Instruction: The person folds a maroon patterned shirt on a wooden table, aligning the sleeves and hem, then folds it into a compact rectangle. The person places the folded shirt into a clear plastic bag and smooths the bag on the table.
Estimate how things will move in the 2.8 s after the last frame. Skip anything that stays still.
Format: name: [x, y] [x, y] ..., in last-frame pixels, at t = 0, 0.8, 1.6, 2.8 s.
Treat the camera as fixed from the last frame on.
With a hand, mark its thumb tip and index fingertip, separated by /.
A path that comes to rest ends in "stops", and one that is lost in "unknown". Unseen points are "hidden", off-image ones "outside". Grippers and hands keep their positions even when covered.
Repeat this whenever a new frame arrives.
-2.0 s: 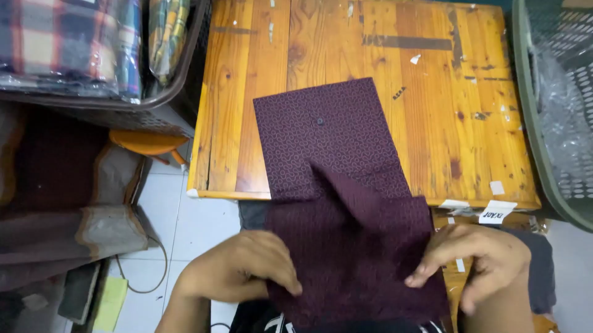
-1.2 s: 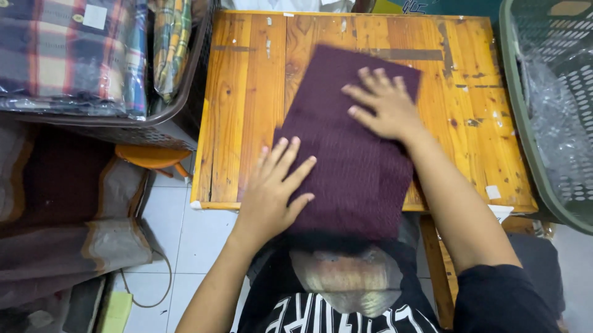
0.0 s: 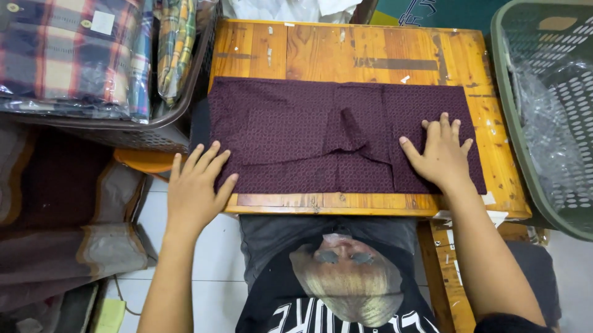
maroon patterned shirt: [341, 137] [328, 154] [324, 159] [368, 136]
left hand: [235, 177]/[228, 154] [245, 184]/[242, 153] [234, 190]/[230, 158] [215, 17]/[208, 19]
right hand: [402, 140]/[425, 125] [375, 150]/[389, 132] [468, 124]/[467, 115] [526, 68]/[516, 70]

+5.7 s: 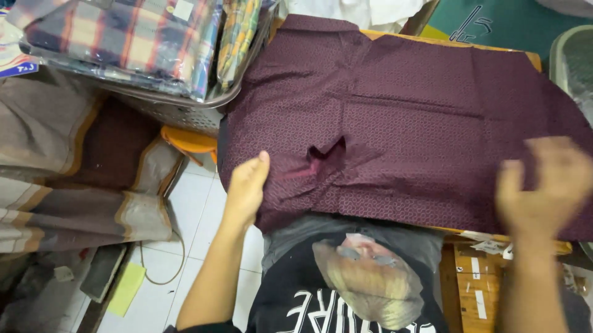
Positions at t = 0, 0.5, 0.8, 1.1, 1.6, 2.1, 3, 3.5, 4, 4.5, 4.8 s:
maroon patterned shirt: [394, 130] [397, 128] [389, 124] [395, 124] [397, 126] [388, 126] [389, 124] [398, 125] [403, 123] stops
left hand: [262, 154]/[274, 169] [307, 193]/[295, 170] [289, 181]/[289, 179] [283, 179]/[288, 172] [280, 177]/[291, 171] [313, 195]/[311, 164] [320, 212]/[299, 155] [325, 213]/[326, 177] [361, 192]/[368, 194] [353, 187]/[365, 191] [374, 226]/[370, 197]
right hand: [513, 160]/[530, 141] [362, 159]/[358, 155] [382, 162]/[368, 163] [388, 169]/[376, 169] [398, 170]/[386, 170] [344, 232]/[352, 208] [347, 251]/[346, 235] [382, 200]/[384, 163] [387, 212]/[385, 170] [387, 210]/[387, 168] [376, 232]/[376, 190]

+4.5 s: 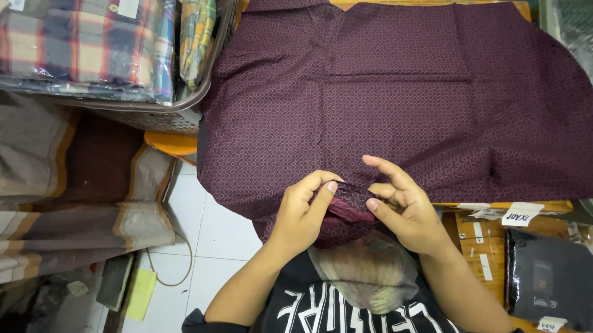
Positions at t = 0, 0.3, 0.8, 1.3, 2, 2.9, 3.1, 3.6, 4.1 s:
maroon patterned shirt: [375, 106] [376, 108] [380, 121] [386, 124] [344, 136] [337, 140] [338, 142] [339, 143] [345, 146]
left hand: [330, 182]/[343, 184] [354, 222]/[346, 192] [246, 228]/[270, 226] [208, 192]/[213, 162] [386, 219]/[381, 208] [337, 195]/[346, 195] [332, 194]/[343, 198] [349, 201]/[356, 213] [342, 224]/[341, 226]
right hand: [369, 201]/[365, 157] [359, 226]/[354, 182] [488, 218]/[478, 187] [588, 228]/[589, 190] [362, 247]/[360, 250] [412, 248]/[422, 236] [425, 279]/[419, 259] [417, 202]/[398, 193] [505, 217]/[544, 204]

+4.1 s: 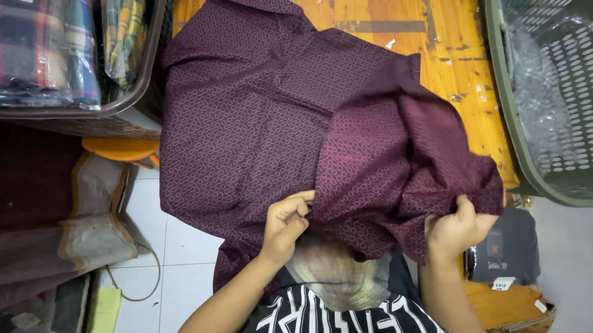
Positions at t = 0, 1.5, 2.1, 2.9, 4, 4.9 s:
maroon patterned shirt: [301, 139] [302, 140] [300, 131] [296, 131] stops
left hand: [304, 220]/[302, 223] [295, 209]/[301, 189] [395, 152]/[402, 111] [367, 91]/[380, 87] [374, 117]/[384, 91] [352, 150]/[349, 146]
right hand: [458, 197]/[491, 182] [472, 178]/[480, 165] [419, 122]/[420, 118] [414, 150]/[419, 117] [446, 155]/[458, 158] [491, 132]/[457, 141]

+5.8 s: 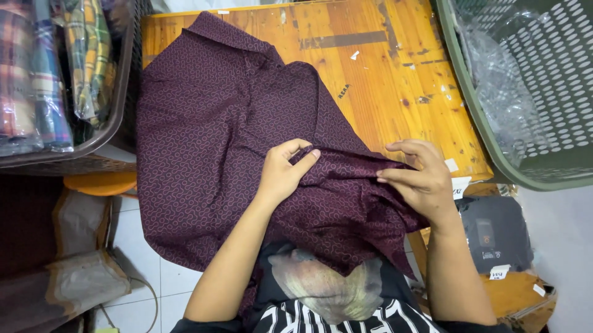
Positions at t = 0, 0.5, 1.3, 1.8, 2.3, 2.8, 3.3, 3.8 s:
maroon patterned shirt: [269, 148] [267, 154] [308, 142] [299, 145] [306, 156] [307, 133] [299, 103] [307, 100]
left hand: [317, 153]/[318, 152] [335, 170]/[337, 163] [216, 126]/[184, 97] [196, 108]/[168, 78] [196, 161]/[166, 139] [213, 77]/[199, 46] [204, 21]/outside [201, 23]/[178, 1]
right hand: [378, 175]/[380, 174] [391, 182]/[439, 123] [458, 30]/[477, 17] [369, 128]/[377, 90] [424, 52]/[433, 47] [410, 1]/[418, 9] outside [416, 71]/[418, 49]

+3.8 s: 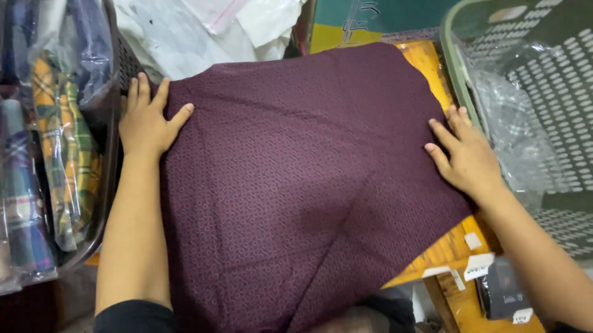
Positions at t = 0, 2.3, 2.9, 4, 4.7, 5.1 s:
maroon patterned shirt: [310, 180] [294, 233] [301, 211] [292, 242] [294, 239] [308, 245]
left hand: [191, 106]/[165, 82] outside [119, 332]/[110, 311] outside outside outside
right hand: [428, 144]/[429, 121] [524, 153]/[528, 146] [432, 243]/[430, 209] [442, 260]/[444, 216] [444, 251]/[450, 217] [454, 245]/[441, 217]

